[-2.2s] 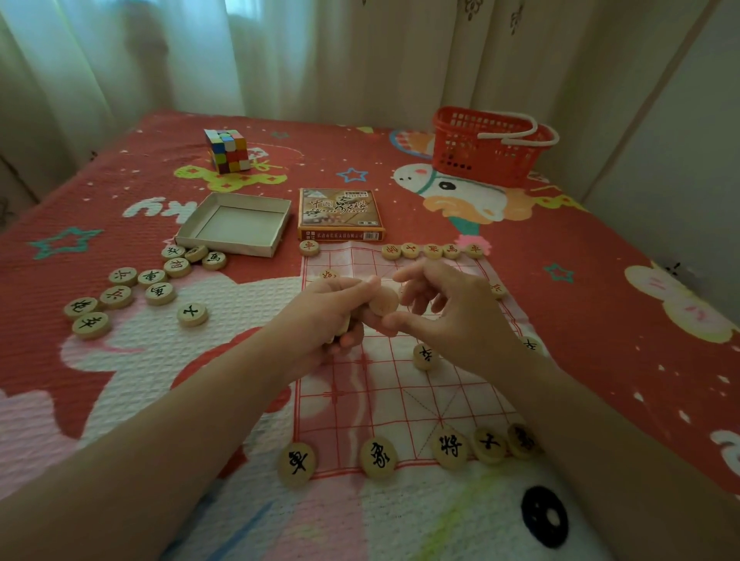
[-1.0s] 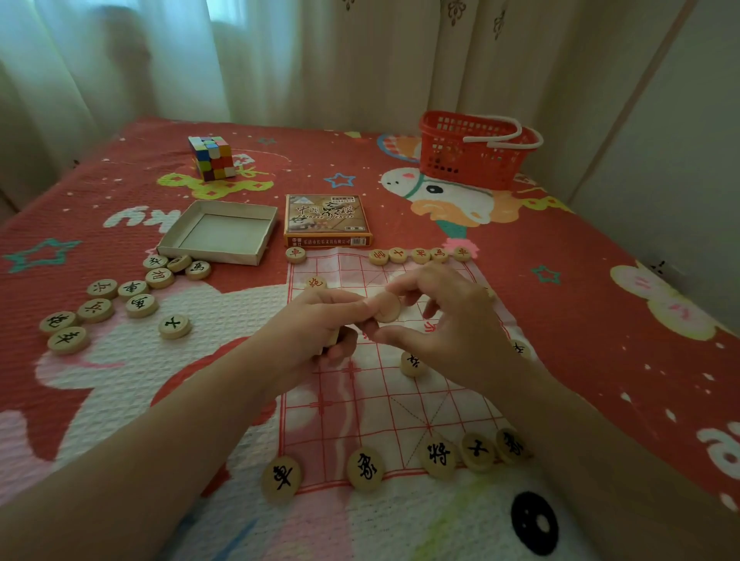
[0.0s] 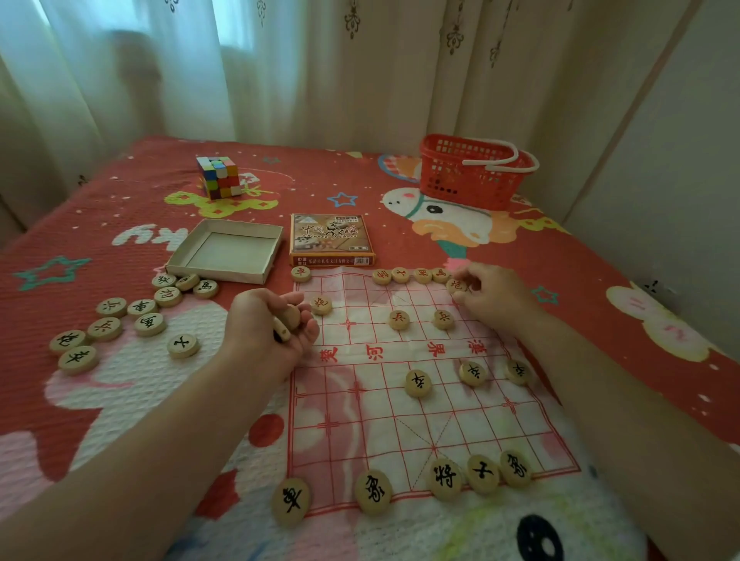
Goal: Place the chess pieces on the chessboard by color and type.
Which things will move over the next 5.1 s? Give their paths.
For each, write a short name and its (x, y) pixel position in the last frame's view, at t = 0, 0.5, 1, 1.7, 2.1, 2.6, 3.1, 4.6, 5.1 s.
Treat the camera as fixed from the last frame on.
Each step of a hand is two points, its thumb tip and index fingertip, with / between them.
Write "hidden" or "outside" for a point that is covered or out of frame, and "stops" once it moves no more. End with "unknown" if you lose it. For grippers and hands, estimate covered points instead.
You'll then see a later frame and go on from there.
wooden chess piece with red horse character: (457, 285) (449, 280) (441, 275) stops
wooden chess piece with red horse character: (289, 316) (327, 305) (347, 314) (357, 305) (373, 307) (356, 281) (326, 272) hidden (323, 274)
wooden chess piece with red advisor character: (280, 330) (297, 340) (305, 345) hidden hidden hidden (281, 278) (324, 283) (350, 271)
left hand: (293, 310)/(307, 298) (329, 305)/(338, 288) (344, 307)/(360, 305) (351, 296)/(363, 305) (333, 284)/(346, 305) (300, 319)/(312, 286) (292, 276)/(293, 269) (320, 295)/(328, 263) (326, 293)/(335, 278)
right hand: (455, 292)/(450, 276) (445, 295)/(431, 271) (350, 315)/(342, 304) (365, 318)/(350, 289) (363, 326)/(363, 298) (350, 286)/(347, 270) (324, 279)/(324, 266) (329, 292)/(311, 267) (347, 283)/(343, 260)

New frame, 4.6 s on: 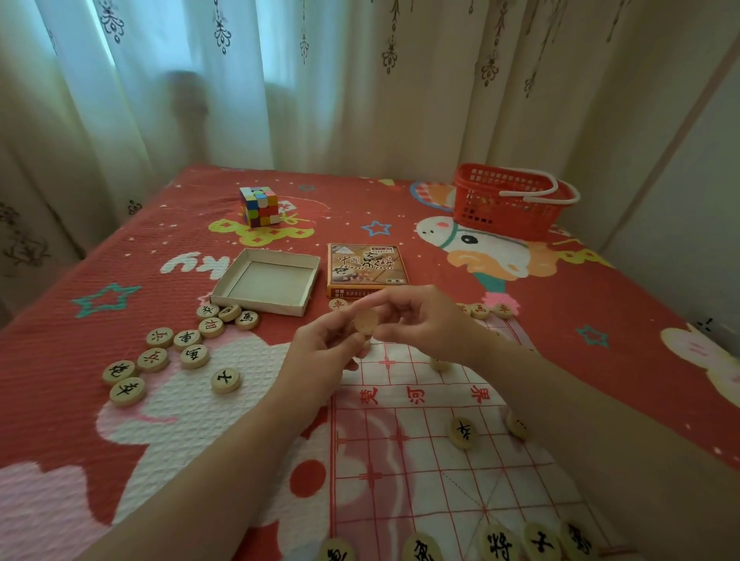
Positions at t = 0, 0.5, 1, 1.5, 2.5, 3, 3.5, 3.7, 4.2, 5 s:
wooden chess piece with red advisor character: (367, 322) (392, 309) (402, 308) stops
bunch of round wooden chess pieces: (209, 330) (209, 330) (209, 330) (209, 330) (209, 330) (209, 330) (209, 330) (209, 330) (209, 330) (201, 355)
left hand: (362, 334)/(371, 301) (368, 331)/(378, 317) (340, 313)/(347, 312) (310, 319)/(320, 320) (130, 354)/(117, 357) (150, 380)/(153, 361) (134, 355)/(135, 345) (141, 363)/(149, 345) (174, 344)/(176, 327) (151, 332)/(161, 320)
right hand: (371, 331)/(354, 305) (389, 321)/(385, 297) (394, 315)/(396, 308) (408, 303)/(391, 290) (230, 322)/(251, 309) (231, 312)/(220, 308) (210, 308)/(192, 305) (218, 312)/(196, 318) (232, 306)/(215, 313) (198, 355)/(181, 361)

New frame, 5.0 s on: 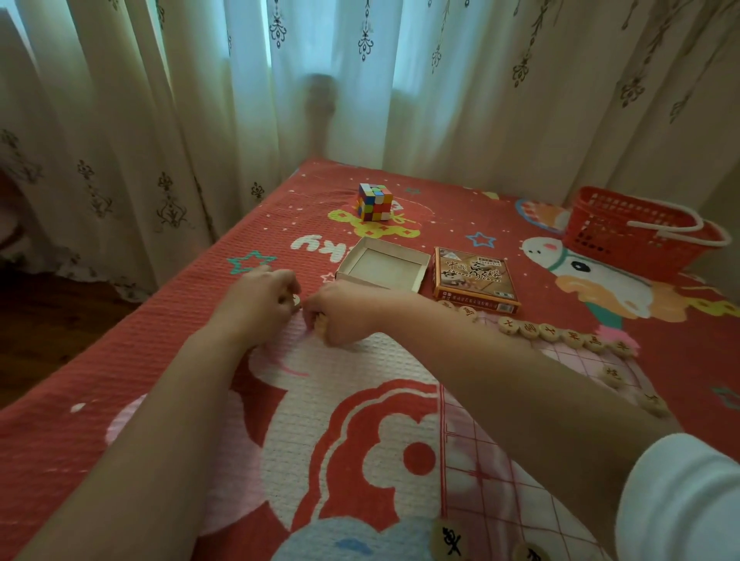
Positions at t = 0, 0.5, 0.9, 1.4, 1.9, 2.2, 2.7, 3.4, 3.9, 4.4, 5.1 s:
wooden chess piece with red soldier character: hidden hidden hidden hidden hidden hidden (367, 283) (421, 300) (424, 302) (460, 322) (531, 366)
bunch of round wooden chess pieces: (320, 325) (317, 303) (308, 306) (326, 309) (330, 294) (332, 307) (342, 311) (370, 329) (398, 345) (419, 359) (419, 367)
left hand: (288, 296)/(295, 287) (292, 299)/(303, 295) (286, 283)/(292, 272) (291, 257)/(296, 258) (329, 266)/(342, 263) (325, 263)/(353, 261) (361, 285)/(369, 276) (378, 294)/(408, 296) (429, 315)/(437, 325) (455, 320)/(462, 329) (457, 329)/(467, 348)
right hand: (325, 323)/(308, 326) (321, 304)/(309, 301) (304, 302)/(294, 299) (325, 304)/(316, 306) (327, 305)/(308, 286) (323, 318)/(308, 295) (376, 279)/(356, 272) (421, 298)/(410, 280) (430, 288)/(424, 308) (479, 320)/(455, 306) (509, 387)/(525, 356)

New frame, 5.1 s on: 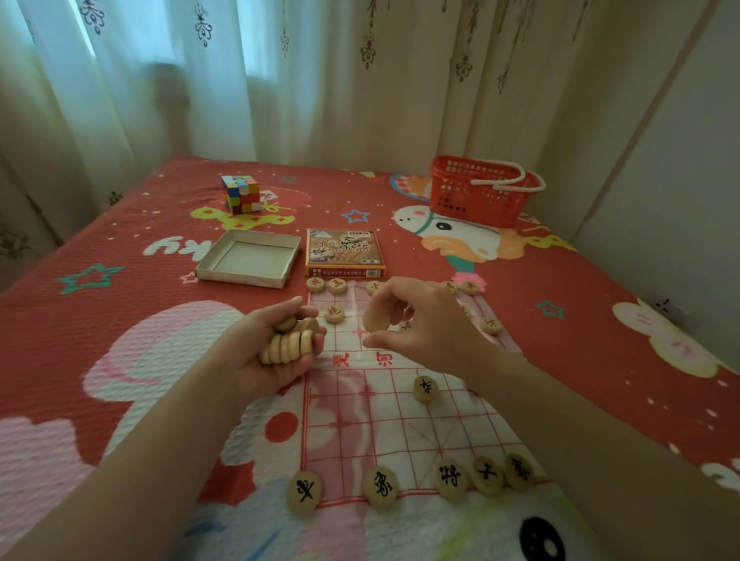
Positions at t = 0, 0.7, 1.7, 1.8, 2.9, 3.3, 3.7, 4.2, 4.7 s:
wooden chess piece with red soldier character: (376, 318) (452, 305) hidden hidden hidden (358, 330) stops
wooden chess piece with red soldier character: hidden hidden hidden hidden hidden hidden (321, 319) (318, 324) (343, 332)
wooden chess piece with black cannon character: hidden hidden (306, 305) (309, 306) (331, 309) (379, 328) (347, 416) (341, 420) (341, 420)
bunch of round wooden chess pieces: (289, 345) (287, 333) (296, 344) (296, 347) (295, 349) (292, 343) (294, 346) (294, 352) (308, 362)
left hand: (310, 300)/(319, 315) (299, 297)/(324, 297) (302, 282)/(332, 303) (307, 283)/(336, 310) (326, 314)/(329, 315) (319, 325)/(327, 308) (321, 309)/(329, 312) (321, 306)/(333, 330) (343, 325)/(351, 333)
right hand: (360, 341)/(370, 311) (450, 319)/(439, 291) (318, 319)/(312, 289) (306, 319)/(299, 291) (326, 324)/(323, 297) (375, 339)/(368, 312) (351, 426)/(341, 401) (353, 375)/(351, 363) (337, 338)/(339, 325)

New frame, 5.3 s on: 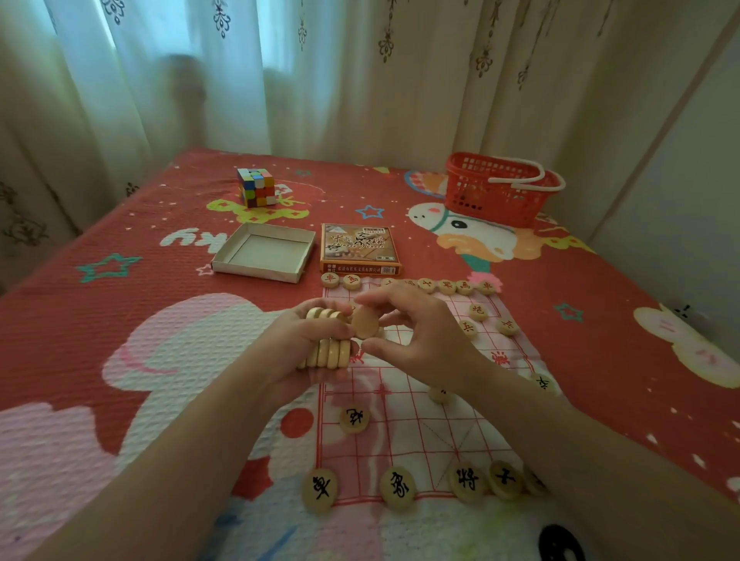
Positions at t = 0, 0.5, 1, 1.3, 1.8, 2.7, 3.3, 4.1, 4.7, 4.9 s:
wooden chess piece with red soldier character: (365, 322) (403, 295) (328, 326) stops
wooden chess piece with black cannon character: hidden hidden hidden (303, 305) (315, 306) (333, 310) (424, 277) (547, 401) (540, 411) (542, 410)
bunch of round wooden chess pieces: (326, 350) (290, 330) (280, 326) (280, 335) (284, 338) (292, 338) (290, 323) (381, 339) stops
left hand: (359, 334)/(357, 311) (304, 303)/(321, 300) (299, 303)/(315, 295) (316, 295)/(330, 299) (316, 306)/(325, 314) (316, 308)/(335, 301) (307, 291)/(326, 291) (405, 304)/(418, 317) (407, 300)/(425, 312) (407, 304)/(425, 307)
right hand: (359, 341)/(351, 298) (399, 303)/(392, 279) (325, 324)/(325, 314) (325, 307)/(319, 300) (320, 310)/(320, 300) (330, 321)/(316, 290) (420, 292)/(414, 268) (535, 415)/(528, 383) (530, 423)/(530, 412) (532, 399)/(531, 395)

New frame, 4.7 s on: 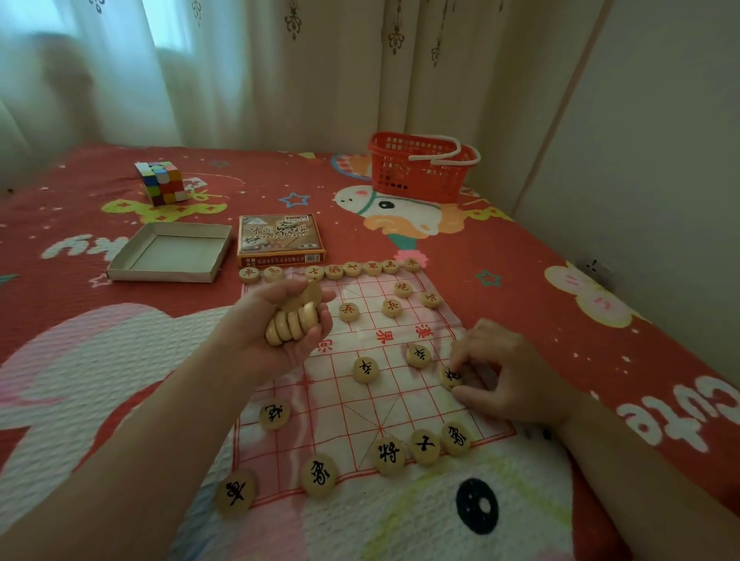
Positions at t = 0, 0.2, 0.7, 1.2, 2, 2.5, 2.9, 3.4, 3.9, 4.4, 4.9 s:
wooden chess piece with black soldier character: (311, 294) (317, 295) (356, 303) (358, 295) (369, 298) (363, 304) (306, 376) (299, 379) stops
wooden chess piece with black advisor character: hidden hidden hidden hidden hidden hidden (201, 312) (236, 318) (269, 323) (279, 321) (318, 321)
bunch of round wooden chess pieces: (291, 325) (292, 326) (319, 340) (320, 331) (332, 338) (217, 327) (216, 348) (222, 355) (229, 362) (240, 361) (211, 346)
left hand: (316, 285)/(341, 294) (318, 289)/(340, 290) (351, 299)/(373, 313) (351, 300)/(360, 312) (365, 304)/(370, 308) (237, 285)/(234, 298) (205, 283)/(222, 319) (258, 312)/(262, 322) (260, 321)/(284, 330) (272, 314)/(289, 330) (235, 335)/(269, 307)
right hand: (449, 387)/(449, 376) (447, 364)/(448, 360) (351, 300)/(348, 292) (358, 311)/(357, 291) (353, 316)/(352, 278) (358, 321)/(344, 290) (309, 375)/(286, 362) (293, 347)/(277, 317) (270, 328)/(260, 304) (265, 334)/(263, 304) (303, 325)/(299, 307)

